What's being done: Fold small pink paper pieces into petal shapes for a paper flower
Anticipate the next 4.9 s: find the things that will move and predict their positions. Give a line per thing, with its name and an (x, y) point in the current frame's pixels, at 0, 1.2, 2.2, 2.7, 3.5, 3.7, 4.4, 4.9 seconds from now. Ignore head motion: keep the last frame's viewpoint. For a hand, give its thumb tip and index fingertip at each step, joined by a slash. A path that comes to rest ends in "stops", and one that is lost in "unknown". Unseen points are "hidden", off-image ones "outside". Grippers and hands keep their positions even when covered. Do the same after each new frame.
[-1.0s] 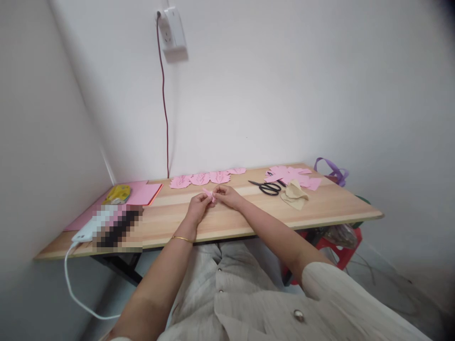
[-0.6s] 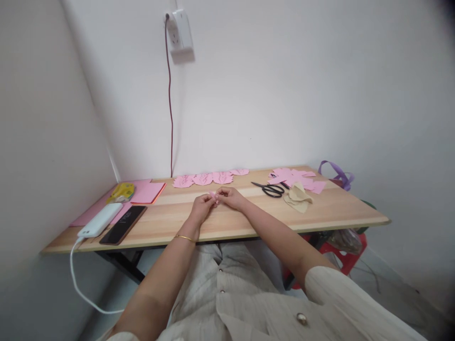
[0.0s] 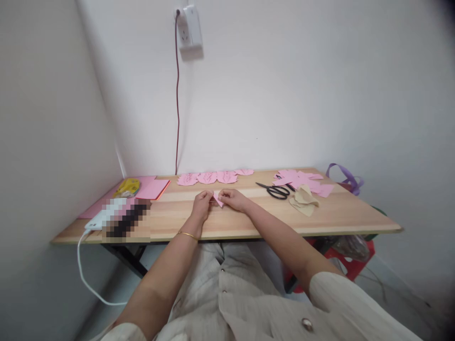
right hand: (219, 199)/(221, 201) (219, 196)/(221, 195) (218, 198)/(219, 193) (219, 196)/(221, 195) (222, 196)/(219, 195) (223, 191)/(221, 190) (221, 194)/(223, 196) (221, 195)/(223, 196)

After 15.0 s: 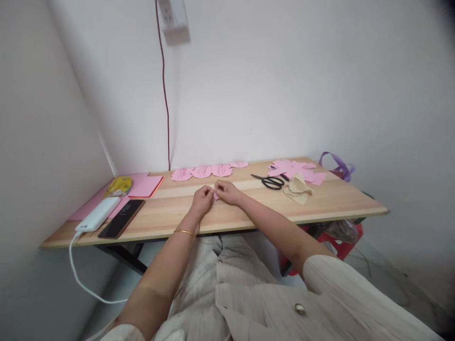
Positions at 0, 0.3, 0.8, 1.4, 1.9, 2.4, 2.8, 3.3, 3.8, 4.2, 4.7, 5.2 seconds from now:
small folded pink paper petal: (215, 195) (217, 192) (217, 195) (218, 191) (215, 190) (215, 192) (215, 193) (215, 192) (215, 191) (215, 191) (213, 189) (210, 186)
right hand: (215, 192)/(217, 193) (217, 181)/(217, 187) (214, 189)/(217, 192) (216, 187)/(219, 190) (217, 186)/(218, 190) (216, 188)/(216, 190) (215, 190)/(217, 191) (216, 188)/(218, 190) (215, 187)/(217, 190) stops

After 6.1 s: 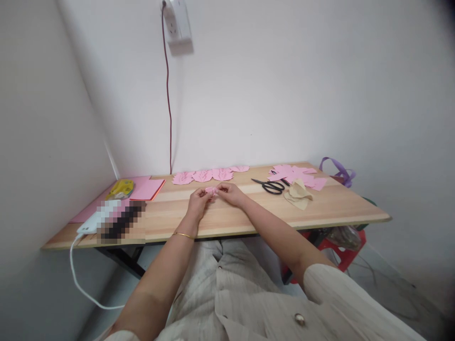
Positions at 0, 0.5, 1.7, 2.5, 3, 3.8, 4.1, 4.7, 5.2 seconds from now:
right hand: (214, 191)/(215, 193) (215, 193)/(217, 195) (216, 193)/(218, 195) (216, 194)/(217, 195) (216, 193)/(216, 194) (216, 193)/(216, 194) (215, 194)/(216, 193) (222, 184)/(224, 182) (214, 196)/(214, 195)

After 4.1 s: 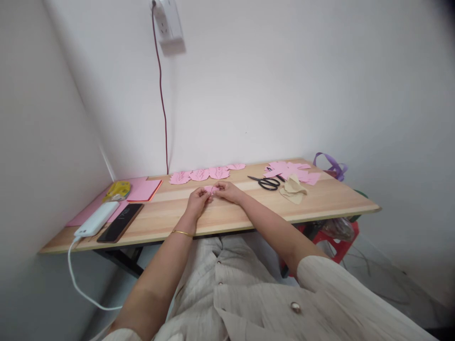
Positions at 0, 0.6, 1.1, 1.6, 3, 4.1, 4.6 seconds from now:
right hand: (213, 193)/(213, 191) (219, 182)/(220, 180) (211, 194)/(211, 193) (213, 197)/(214, 197) (212, 191)/(213, 191) (214, 189)/(214, 189) (215, 193)/(213, 191)

